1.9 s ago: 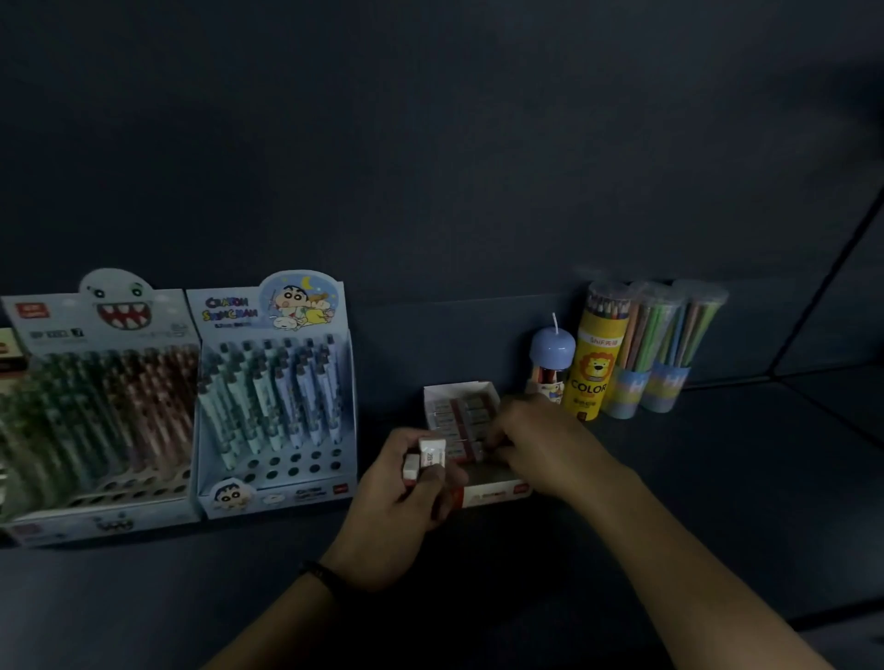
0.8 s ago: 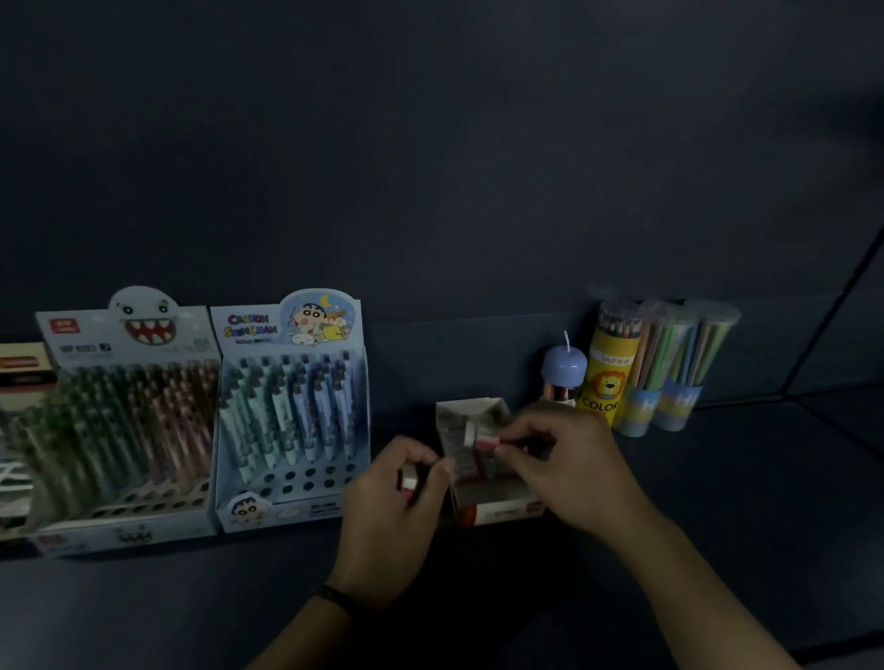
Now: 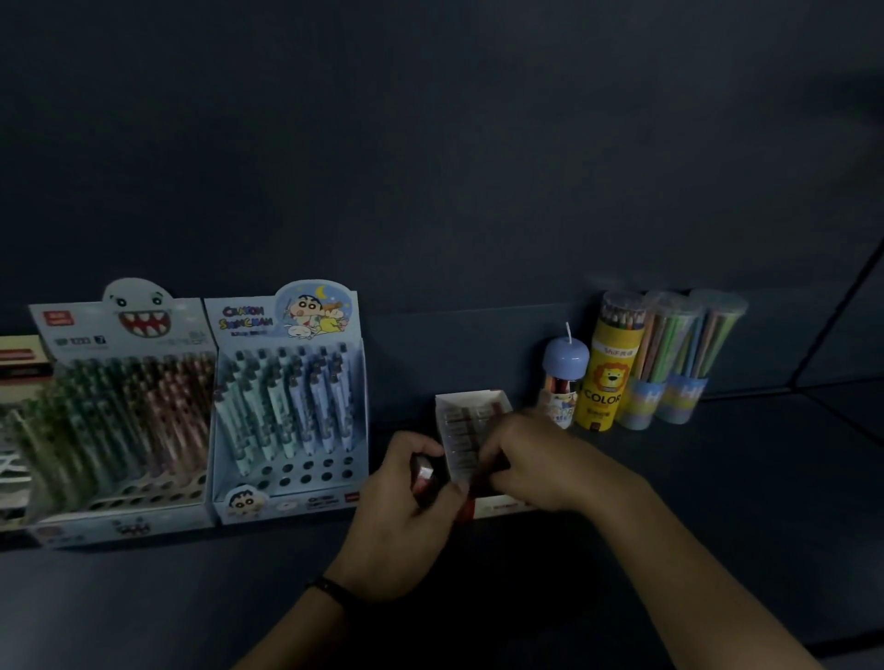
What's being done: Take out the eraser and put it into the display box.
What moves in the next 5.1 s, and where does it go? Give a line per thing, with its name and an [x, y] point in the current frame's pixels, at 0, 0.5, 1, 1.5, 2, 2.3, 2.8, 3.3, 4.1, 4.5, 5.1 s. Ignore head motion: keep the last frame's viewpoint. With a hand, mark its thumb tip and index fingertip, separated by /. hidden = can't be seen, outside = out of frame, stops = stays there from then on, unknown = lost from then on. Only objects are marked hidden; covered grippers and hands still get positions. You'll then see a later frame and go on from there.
red and white eraser: [421, 474] [414, 427] [428, 429] [507, 471] hidden hidden hidden hidden hidden hidden hidden
left hand: [454, 476]/[446, 460] [411, 429]/[439, 417] [432, 442]/[443, 416] [473, 502]/[473, 496] [473, 507]/[472, 502] [492, 521]/[492, 504] outside unknown
right hand: [491, 474]/[487, 484] [476, 445]/[471, 428] [445, 457]/[444, 434] [515, 465]/[513, 464] [515, 472]/[502, 472] [561, 454]/[548, 447] outside unknown

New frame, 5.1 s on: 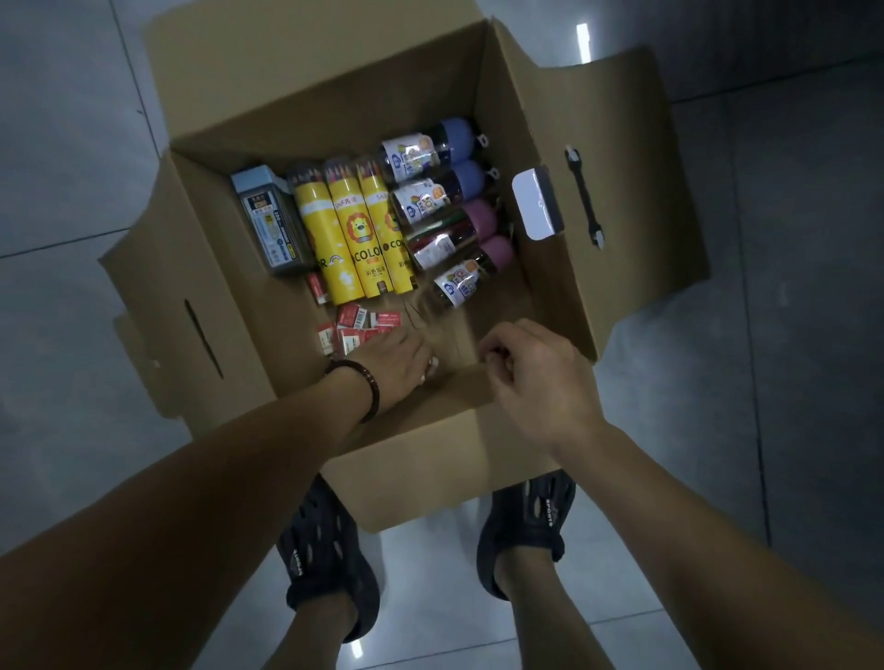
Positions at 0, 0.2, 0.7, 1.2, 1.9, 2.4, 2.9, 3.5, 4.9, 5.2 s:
left hand: [419, 359]/[416, 353] [417, 348]/[411, 324] unknown

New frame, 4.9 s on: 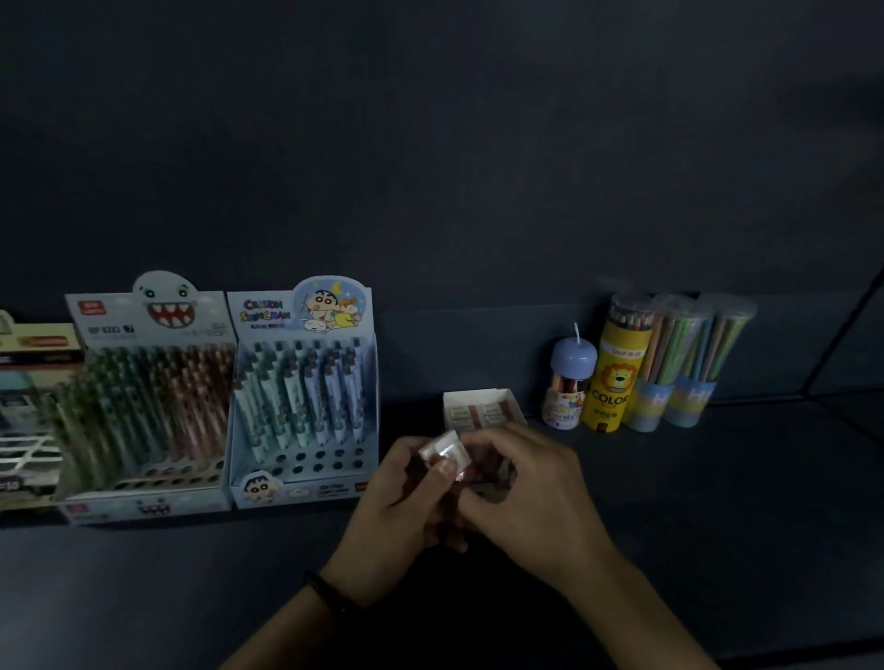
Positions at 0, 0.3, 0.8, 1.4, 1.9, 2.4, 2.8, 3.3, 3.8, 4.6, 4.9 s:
red and white eraser: [449, 450] [463, 449] [516, 475] hidden hidden hidden hidden hidden hidden hidden hidden
red and white eraser: [430, 453] [437, 455] [445, 477] [449, 475] [474, 411] [468, 415] stops
left hand: [453, 461]/[454, 456] [446, 463]/[460, 460] [445, 478]/[452, 465] [439, 470]/[454, 458] [457, 420]/[465, 401] [492, 500]/[498, 481] [493, 502]/[496, 487] [510, 525]/[519, 508] unknown
right hand: [461, 484]/[455, 450] [468, 477]/[463, 444] [533, 470]/[519, 470] [539, 467]/[518, 482] [493, 417]/[484, 418] [476, 408]/[476, 409] [478, 404]/[472, 413] [565, 482]/[551, 474] unknown

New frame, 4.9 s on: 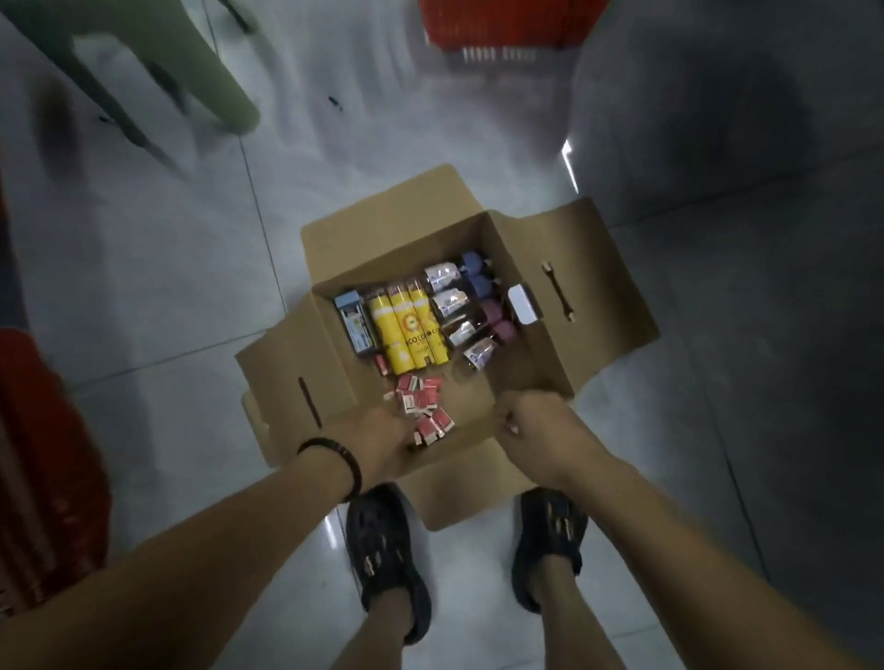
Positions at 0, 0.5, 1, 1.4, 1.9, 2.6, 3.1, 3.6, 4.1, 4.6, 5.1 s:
left hand: [401, 449]/[409, 432] [432, 406]/[433, 388] [428, 399]/[421, 383] [437, 383]/[440, 379] unknown
right hand: [500, 426]/[495, 425] [477, 406]/[471, 402] [475, 400]/[472, 399] [480, 397]/[474, 392] unknown

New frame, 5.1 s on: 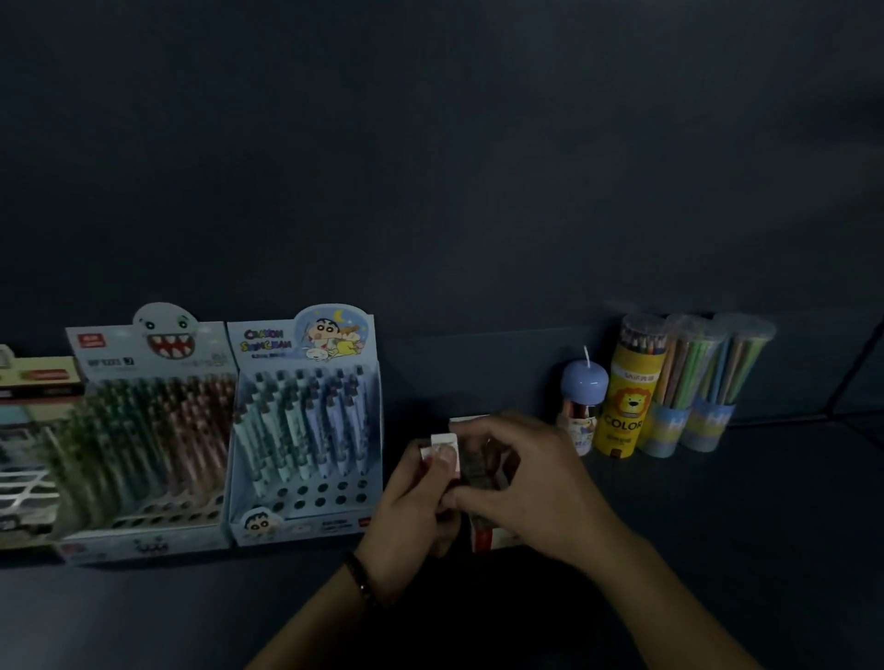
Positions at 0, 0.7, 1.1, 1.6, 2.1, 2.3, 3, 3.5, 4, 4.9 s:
red and white eraser: [445, 450] [494, 423] [471, 448] hidden hidden hidden hidden hidden hidden hidden
red and white eraser: [428, 455] [448, 460] [449, 469] [460, 452] [464, 451] [495, 422] [508, 456] hidden hidden hidden
left hand: [448, 447]/[462, 459] [447, 461]/[467, 457] [447, 475]/[454, 464] [448, 457]/[456, 440] [449, 457]/[457, 427] [474, 469]/[474, 455] [508, 543]/[514, 523] [582, 613]/[600, 602] unknown
right hand: [447, 495]/[451, 428] [499, 428]/[504, 435] [482, 449]/[469, 448] [502, 426]/[484, 424] [482, 466]/[481, 457] [509, 433]/[501, 420] [512, 442]/[504, 446] [706, 659]/[690, 643] unknown

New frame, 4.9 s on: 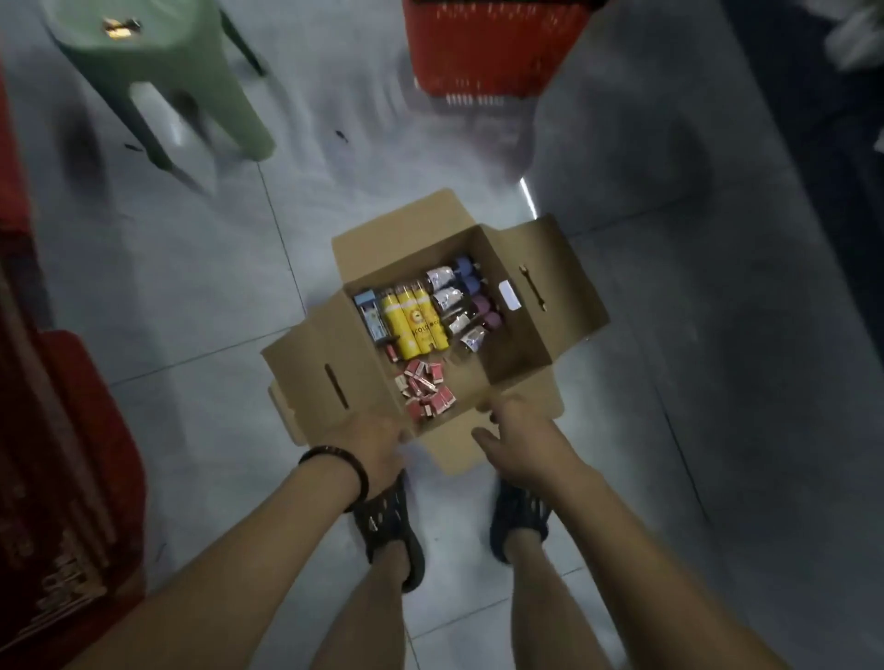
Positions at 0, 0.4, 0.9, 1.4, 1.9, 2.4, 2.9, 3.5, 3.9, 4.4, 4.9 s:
red and white eraser: hidden hidden hidden hidden [447, 361] [240, 226] hidden hidden hidden hidden hidden
red and white eraser: hidden hidden hidden hidden [439, 369] [168, 246] hidden hidden hidden hidden hidden
red and white eraser: hidden hidden hidden hidden [434, 362] [117, 260] hidden hidden hidden hidden hidden
left hand: [401, 451]/[403, 450] [442, 386]/[455, 381] [442, 387]/[444, 382] [433, 403]/[441, 389] [452, 373]/[447, 363] [207, 238]/[280, 239] unknown
right hand: [476, 430]/[481, 407] [488, 382]/[485, 363] [485, 374]/[486, 363] [483, 374]/[485, 368] [482, 359]/[481, 353] [262, 238]/[238, 216] unknown

